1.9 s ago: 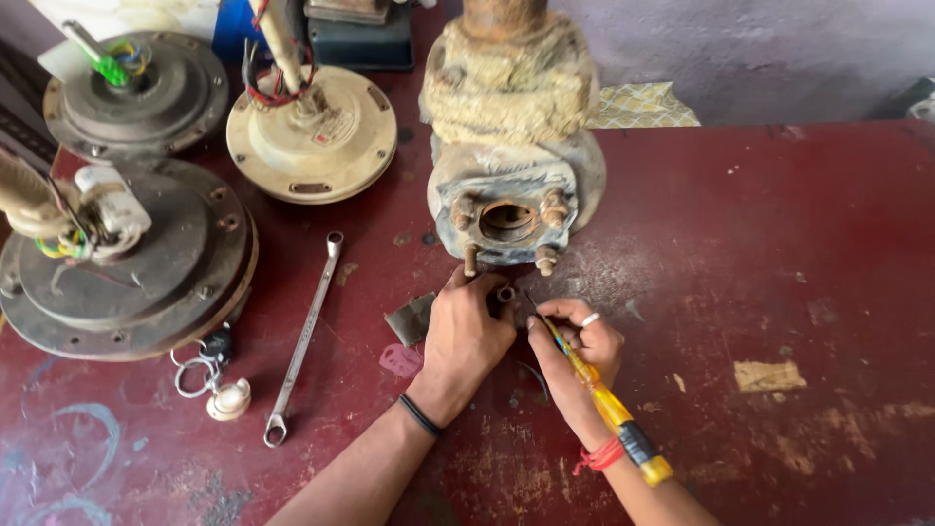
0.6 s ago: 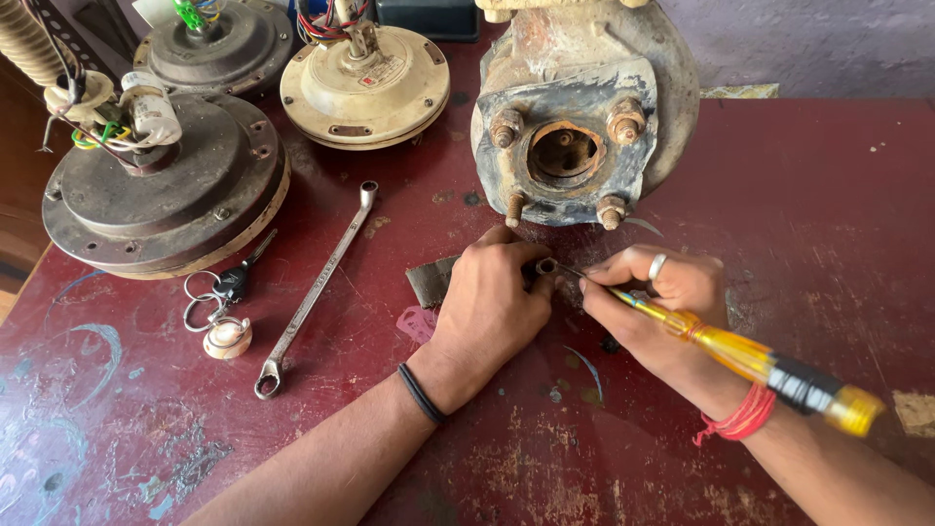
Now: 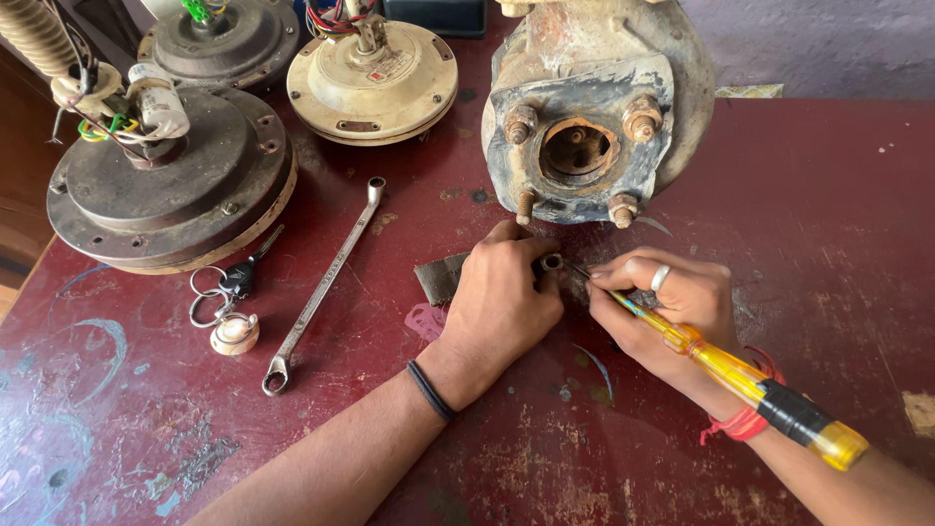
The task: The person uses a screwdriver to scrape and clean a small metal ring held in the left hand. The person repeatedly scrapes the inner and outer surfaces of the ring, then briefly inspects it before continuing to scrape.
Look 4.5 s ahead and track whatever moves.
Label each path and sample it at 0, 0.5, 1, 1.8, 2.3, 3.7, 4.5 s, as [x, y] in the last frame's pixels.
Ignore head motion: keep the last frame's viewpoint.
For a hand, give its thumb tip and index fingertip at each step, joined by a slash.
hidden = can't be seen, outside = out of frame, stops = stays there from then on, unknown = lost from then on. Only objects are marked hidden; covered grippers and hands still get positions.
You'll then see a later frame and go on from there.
yellow screwdriver with black tape: [704, 352] [685, 376] [683, 374] [683, 368] [676, 361] [685, 370] [689, 377]
right hand: [598, 286]/[604, 281] [584, 301]/[592, 296] [587, 299]/[597, 293] stops

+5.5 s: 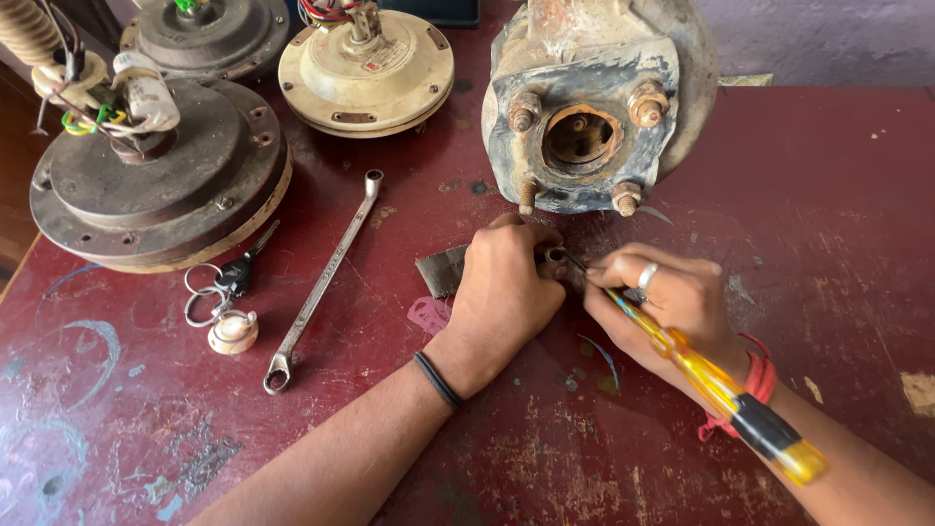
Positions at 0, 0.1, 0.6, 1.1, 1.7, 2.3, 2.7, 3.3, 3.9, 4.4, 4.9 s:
yellow screwdriver with black tape: [687, 358] [691, 358] [697, 361] [705, 362] [684, 353] [688, 362] [693, 356] [719, 324] [711, 325] [700, 331] [702, 331]
right hand: [593, 287]/[600, 282] [592, 285]/[600, 280] [592, 283]/[602, 285] [594, 284]/[603, 284] [591, 282]/[600, 278] [588, 284]/[599, 280] [595, 288]/[606, 284] [602, 269]/[604, 263] [596, 270]/[593, 261] [591, 263]/[593, 265] [593, 261]/[596, 260]

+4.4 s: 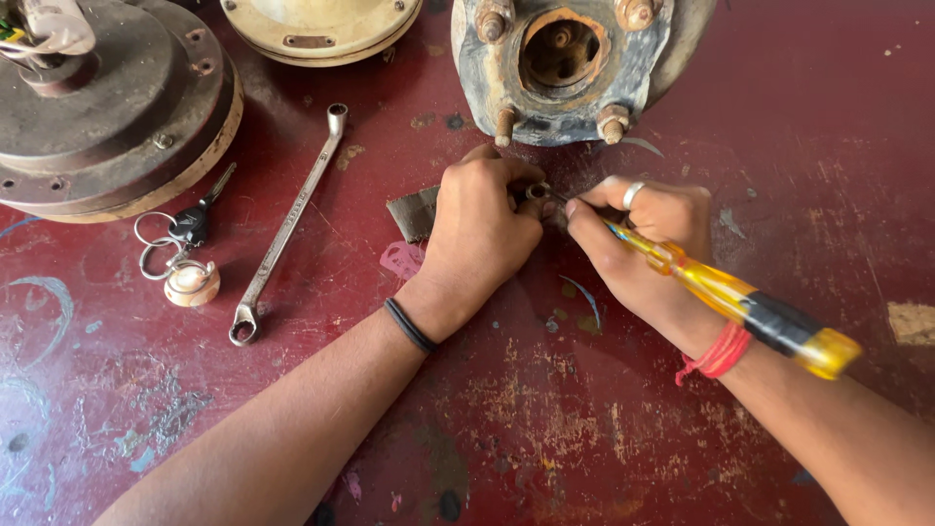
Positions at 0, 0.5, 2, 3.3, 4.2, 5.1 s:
yellow screwdriver with black tape: [687, 270] [689, 271] [693, 269] [712, 264] [695, 269] [700, 275]

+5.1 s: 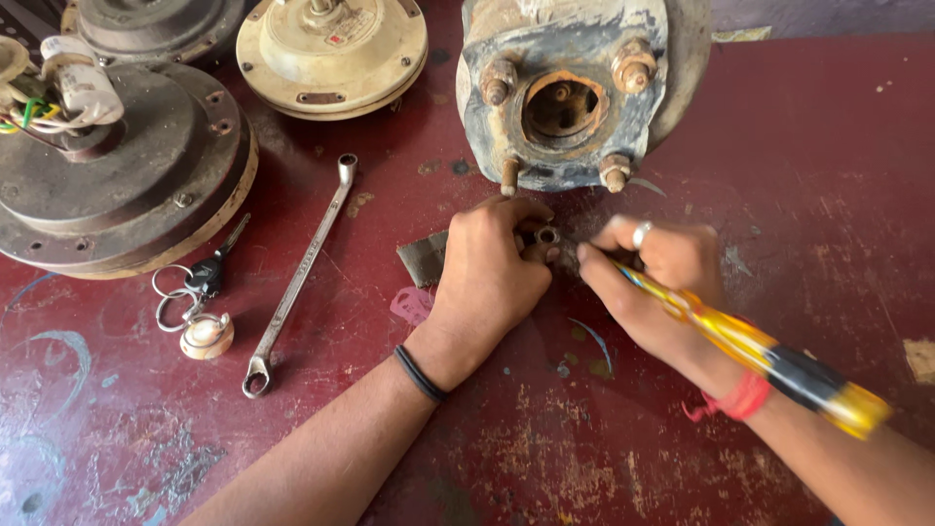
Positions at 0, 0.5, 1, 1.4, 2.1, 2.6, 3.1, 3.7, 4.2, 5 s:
yellow screwdriver with black tape: [707, 319] [716, 314] [714, 307] [713, 327] [705, 304] [731, 301] [715, 306] [709, 308] [716, 292] [725, 287]

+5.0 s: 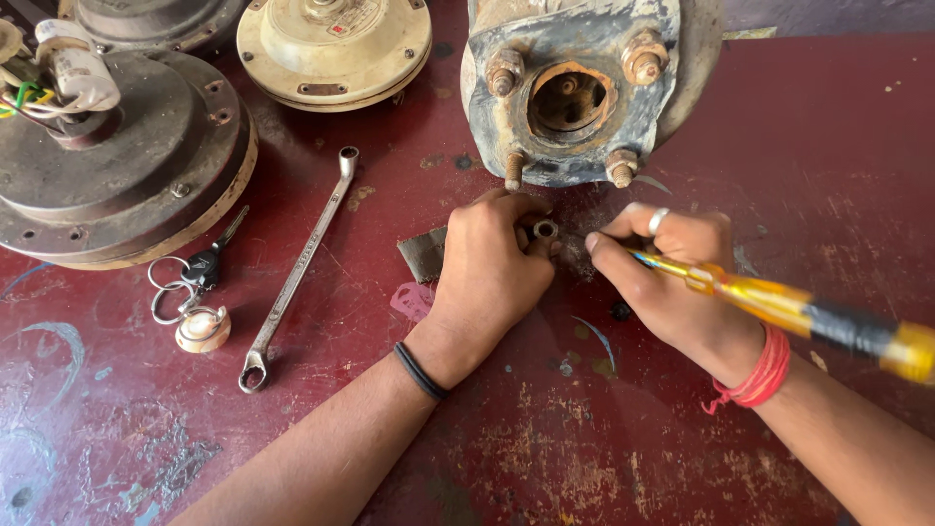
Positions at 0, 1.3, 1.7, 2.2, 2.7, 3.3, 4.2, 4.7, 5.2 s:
yellow screwdriver with black tape: [733, 289] [735, 304] [732, 298] [727, 302] [717, 292] [716, 284] [724, 293] [742, 297] [787, 312]
right hand: [594, 239]/[601, 248] [591, 237]/[592, 246] [590, 242]/[595, 251] [589, 243]/[596, 257] [583, 248]/[587, 255] [587, 234]/[590, 239] [590, 241]/[595, 250] [593, 240]/[596, 250] [642, 222]/[649, 237]

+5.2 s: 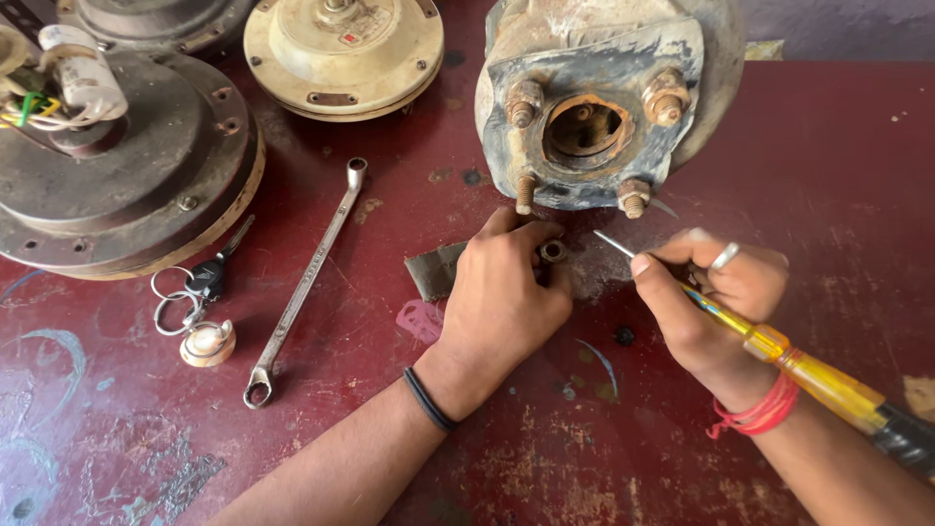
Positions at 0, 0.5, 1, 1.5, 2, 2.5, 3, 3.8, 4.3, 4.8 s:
yellow screwdriver with black tape: [782, 354] [717, 387] [729, 331] [709, 378] [718, 363] [729, 357] [742, 381] [719, 377] stops
small metal ring nut: [552, 251] [549, 278] [572, 254] [581, 235] [582, 238] [586, 246] stops
left hand: [552, 267]/[554, 230] [548, 294]/[551, 260] [577, 264]/[572, 233] [577, 250]/[576, 210] [577, 249]/[574, 221] [584, 261]/[578, 232] [577, 268]/[574, 240] stops
right hand: [646, 258]/[652, 272] [631, 274]/[641, 293] [649, 231]/[658, 244] [629, 255]/[630, 258] [623, 262]/[626, 245] [630, 267]/[631, 248] [628, 269]/[639, 268] stops

